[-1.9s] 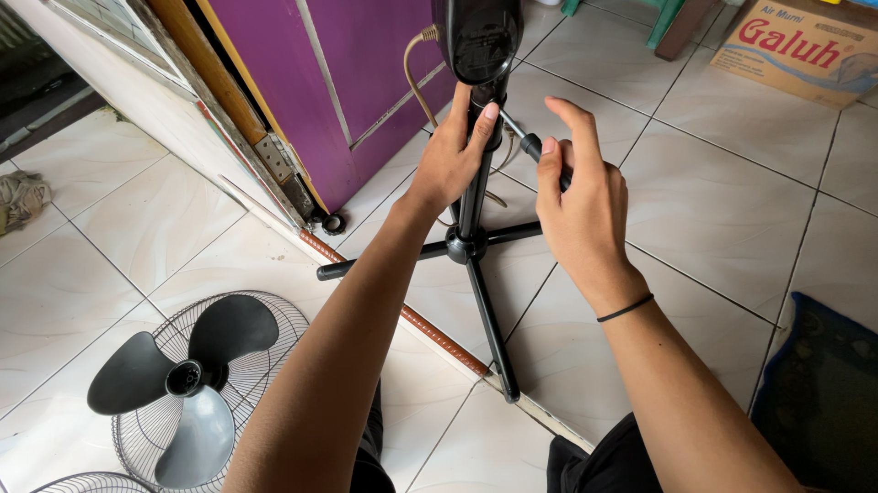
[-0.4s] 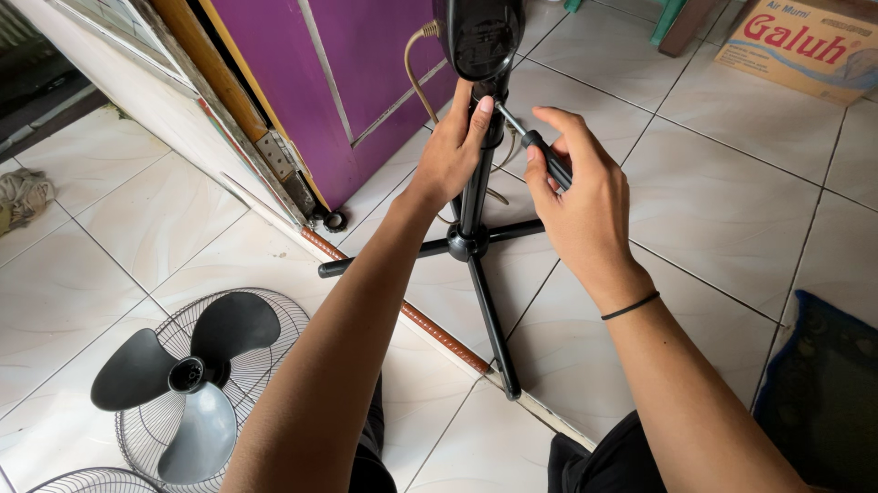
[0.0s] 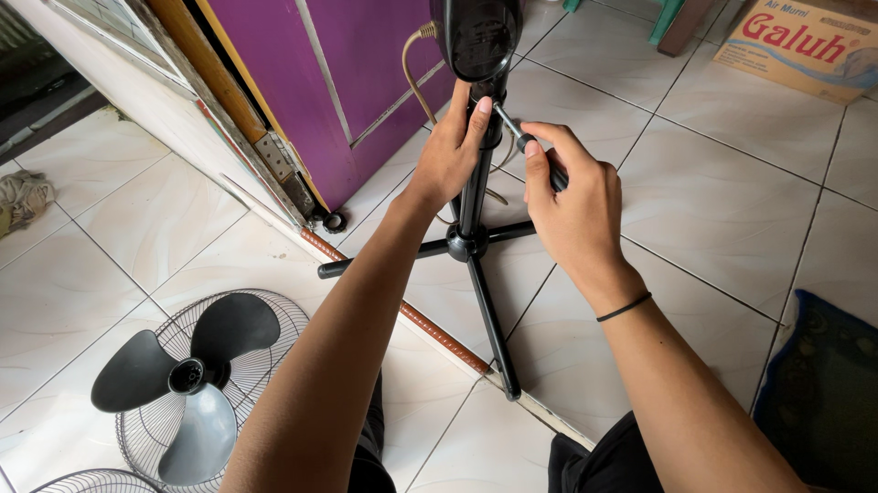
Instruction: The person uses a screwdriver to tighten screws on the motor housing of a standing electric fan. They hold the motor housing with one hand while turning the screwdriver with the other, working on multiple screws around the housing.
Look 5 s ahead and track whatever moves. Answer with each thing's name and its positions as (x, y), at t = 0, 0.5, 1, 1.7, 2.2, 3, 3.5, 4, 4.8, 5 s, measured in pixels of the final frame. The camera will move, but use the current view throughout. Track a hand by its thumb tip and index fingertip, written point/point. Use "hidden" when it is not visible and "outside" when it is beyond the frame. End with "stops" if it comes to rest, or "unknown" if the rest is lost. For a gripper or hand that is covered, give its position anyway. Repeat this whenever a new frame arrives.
right hand: (523, 149)/(522, 129) (519, 159)/(514, 126) (521, 145)/(526, 125) (527, 145)/(533, 114) (533, 143)/(530, 122) (524, 149)/(528, 118) (528, 149)/(535, 119) (523, 148)/(529, 120) (525, 159)/(529, 135) (525, 156)/(529, 140)

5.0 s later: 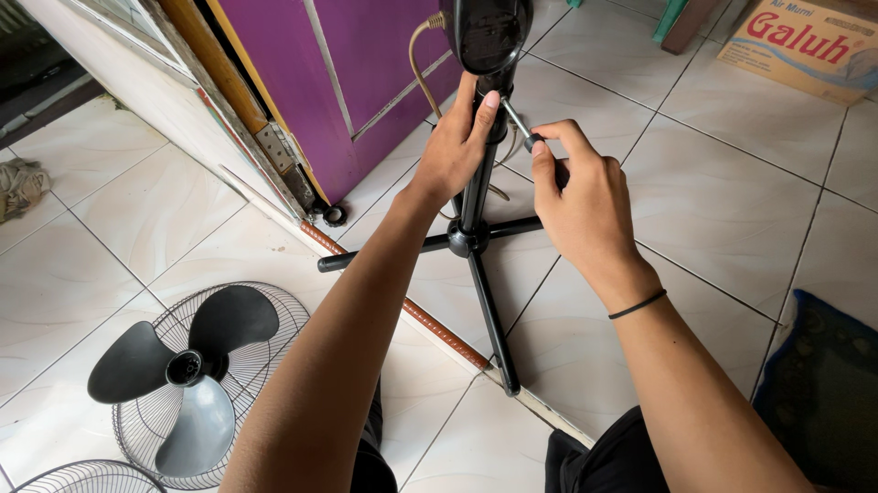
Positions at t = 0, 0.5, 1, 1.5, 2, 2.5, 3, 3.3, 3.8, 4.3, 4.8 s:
black-handled screwdriver: (532, 141) (527, 142) (530, 142) (529, 141) (524, 145) (544, 172) (562, 296) (555, 309) (546, 309) stops
black standing fan body: (492, 130) (493, 131) (494, 132) (495, 131) (495, 133) (494, 127) (492, 122) (493, 119) (496, 118) stops
left hand: (493, 93)/(481, 53) (492, 94)/(483, 55) (493, 96)/(484, 56) (495, 96)/(483, 52) (495, 96)/(483, 52) (491, 97)/(479, 57) (525, 110)/(491, 72) (524, 102)/(493, 73) (524, 107)/(484, 72) (523, 106)/(497, 81) (529, 113)/(491, 82)
right hand: (533, 152)/(537, 136) (525, 150)/(538, 129) (529, 152)/(530, 138) (531, 150)/(529, 126) (523, 151)/(524, 124) (541, 183)/(552, 170) (553, 293)/(561, 280) (555, 312)/(567, 299) (532, 269)/(543, 258) (532, 51)/(540, 26) (488, 11)/outside

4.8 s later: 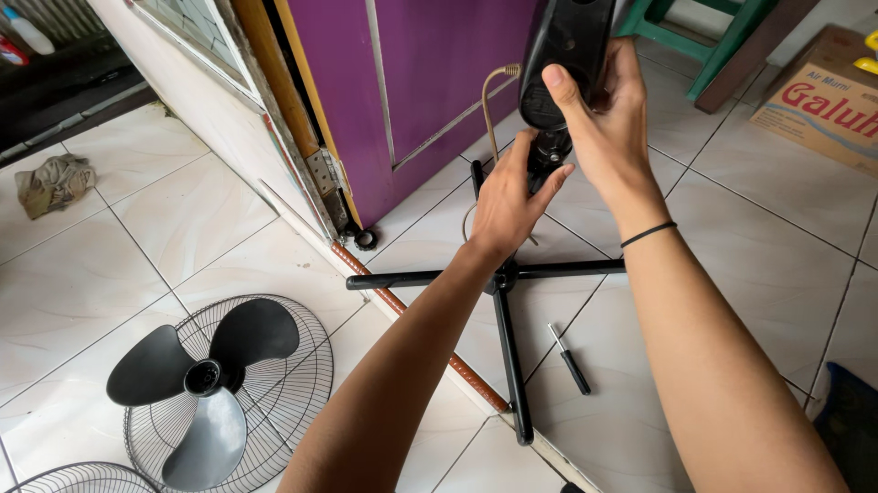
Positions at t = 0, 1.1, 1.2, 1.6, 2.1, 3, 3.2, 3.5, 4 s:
left hand: (573, 165)/(536, 131) (558, 165)/(521, 109) (558, 165)/(516, 106) (559, 165)/(527, 107) (559, 166)/(521, 105) (560, 162)/(519, 112) stops
right hand: (551, 69)/(572, 52) (568, 69)/(555, 42) (565, 67)/(557, 43) (572, 72)/(556, 46) (577, 73)/(552, 58) (581, 72)/(549, 67) (580, 72)/(549, 67) (584, 69)/(548, 64) (587, 62)/(549, 64)

